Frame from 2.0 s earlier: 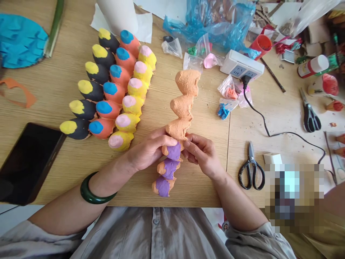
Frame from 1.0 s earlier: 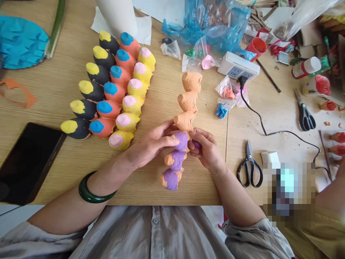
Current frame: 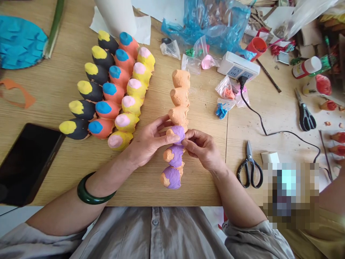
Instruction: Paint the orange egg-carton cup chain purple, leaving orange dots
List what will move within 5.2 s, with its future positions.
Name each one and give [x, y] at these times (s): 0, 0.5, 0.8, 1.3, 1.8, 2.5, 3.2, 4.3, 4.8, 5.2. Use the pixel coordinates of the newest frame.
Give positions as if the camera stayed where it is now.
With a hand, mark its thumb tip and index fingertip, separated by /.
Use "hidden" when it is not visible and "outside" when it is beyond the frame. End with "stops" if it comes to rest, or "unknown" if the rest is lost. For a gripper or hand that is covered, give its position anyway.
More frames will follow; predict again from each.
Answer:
orange and purple egg-carton cup chain: [178, 125] [179, 125] [170, 121] [172, 124] [170, 126] stops
small lump of purple clay: [193, 147] [191, 148] [198, 132] [194, 131] [190, 134] [184, 138] [183, 141] [183, 143] [183, 143] [187, 146]
left hand: [185, 135]/[182, 122] [184, 136]/[180, 120] [180, 129]/[172, 113] [175, 120]/[171, 109] [167, 120]/[171, 115] [183, 138]/[183, 140] [184, 141]/[185, 142] [187, 143]/[186, 137] [186, 144]/[186, 139] [186, 143]/[183, 143]
right hand: [179, 140]/[183, 144] [186, 132]/[187, 142] [193, 133]/[195, 127] [193, 125]/[189, 127] [189, 127]/[185, 130] [185, 137]/[181, 135] [185, 138]/[182, 146] [184, 137]/[183, 147] [184, 137]/[184, 148] [184, 137]/[184, 150]

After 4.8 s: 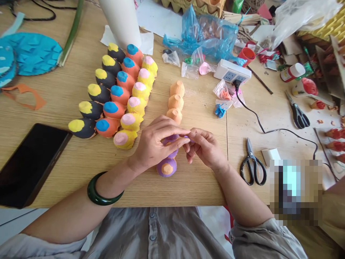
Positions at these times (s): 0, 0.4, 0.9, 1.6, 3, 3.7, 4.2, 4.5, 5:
orange and purple egg-carton cup chain: [173, 124] [173, 124] [173, 124] [173, 124] [180, 127] [177, 132] [174, 134] [171, 132] [175, 137]
small lump of purple clay: [187, 137] [190, 141] [192, 132] [193, 142] [200, 137] [196, 141] [193, 144] [191, 146] [192, 151]
left hand: [190, 137]/[190, 134] [190, 138]/[187, 138] [180, 126]/[182, 130] [173, 120]/[174, 113] [178, 130]/[186, 129] [182, 133]/[177, 133] [182, 135]/[172, 136] [181, 135]/[169, 135] [183, 139]/[177, 134]
right hand: [188, 131]/[187, 144] [188, 130]/[187, 145] [186, 132]/[185, 131] [186, 128]/[186, 134] [186, 131]/[183, 132] [182, 139]/[180, 143] [179, 142]/[176, 145] [183, 131]/[181, 141] [182, 137]/[187, 148]

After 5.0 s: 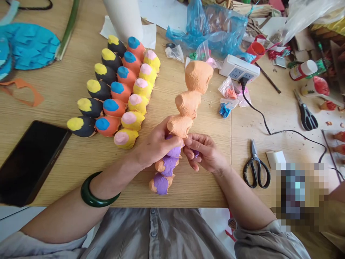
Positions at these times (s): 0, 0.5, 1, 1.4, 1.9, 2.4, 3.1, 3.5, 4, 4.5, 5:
orange and purple egg-carton cup chain: [177, 137] [178, 138] [179, 136] [180, 136] [179, 136] [182, 133] [184, 135] [182, 135] [180, 135] [182, 135] [183, 135]
left hand: [186, 140]/[180, 134] [189, 146]/[189, 136] [192, 146]/[190, 134] [189, 146]/[189, 134] [189, 143]/[187, 133] [185, 132]/[186, 133] [188, 137]/[189, 134] [185, 136]/[186, 133] [183, 135]/[185, 133] [186, 136]/[185, 133] [189, 138]/[188, 133]
right hand: [185, 138]/[190, 149] [185, 141]/[190, 150] [186, 138]/[191, 148] [186, 138]/[191, 148] [184, 138]/[187, 147] [187, 136]/[192, 145] [188, 136]/[188, 146] [183, 146]/[187, 144] [186, 142]/[187, 144] stops

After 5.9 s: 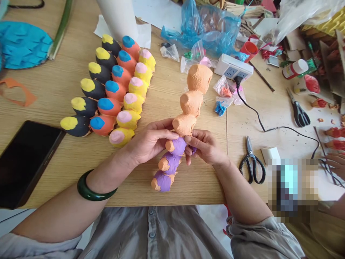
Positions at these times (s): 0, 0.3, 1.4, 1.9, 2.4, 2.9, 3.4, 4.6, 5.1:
orange and purple egg-carton cup chain: [182, 135] [180, 133] [178, 115] [178, 109] [177, 111] [176, 114] stops
small lump of purple clay: [194, 150] [193, 145] [193, 137] [194, 128] [194, 129] [192, 133] [187, 132] stops
left hand: [184, 136]/[186, 134] [182, 134]/[186, 131] [183, 120]/[184, 114] [178, 134]/[173, 99] [175, 132]/[172, 109] [183, 131]/[188, 126] [181, 127]/[180, 137] [183, 129]/[186, 133] [182, 130]/[186, 135]
right hand: [183, 137]/[184, 147] [187, 134]/[183, 142] [180, 138]/[183, 136] [188, 129]/[190, 122] [195, 118]/[191, 124] [192, 122]/[183, 119] [185, 131]/[182, 127] [186, 127]/[184, 137] [185, 129]/[183, 138]

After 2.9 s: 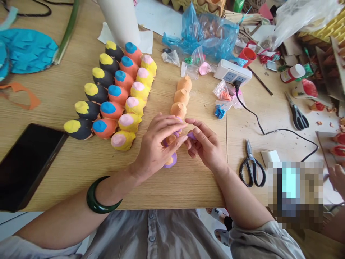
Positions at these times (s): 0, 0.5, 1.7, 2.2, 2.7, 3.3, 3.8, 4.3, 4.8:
left hand: [183, 134]/[188, 129] [182, 130]/[181, 139] [183, 132]/[186, 136] [183, 132]/[186, 138] [179, 130]/[190, 128] [180, 134]/[193, 130] [177, 132]/[190, 129] [172, 127]/[183, 126] [177, 136]/[172, 112]
right hand: [193, 125]/[184, 122] [185, 134]/[183, 129] [186, 130]/[184, 140] [186, 132]/[184, 140] [190, 131]/[185, 134] [186, 131]/[184, 134] stops

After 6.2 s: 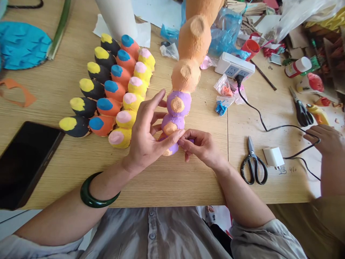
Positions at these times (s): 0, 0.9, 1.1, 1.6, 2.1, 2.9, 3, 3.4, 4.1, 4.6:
orange and purple egg-carton cup chain: [182, 91] [178, 85] [177, 86] [176, 86] [187, 94] [198, 104] [201, 108] [218, 104] [221, 109] [223, 113]
left hand: [185, 131]/[170, 91] [181, 129]/[164, 86] [182, 129]/[166, 87] [181, 127]/[167, 88] [186, 138]/[172, 94] [187, 140]/[183, 99] [190, 143]/[186, 102] [184, 127]/[180, 103] [184, 140]/[189, 123] [181, 141]/[188, 132]
right hand: [173, 141]/[180, 145] [176, 144]/[178, 146] [177, 147]/[181, 147] [183, 145]/[182, 149] [177, 147]/[182, 150] [196, 123]/[191, 136] [192, 127]/[188, 137] [196, 122]/[195, 132] [195, 123]/[195, 135] [193, 126]/[194, 136]

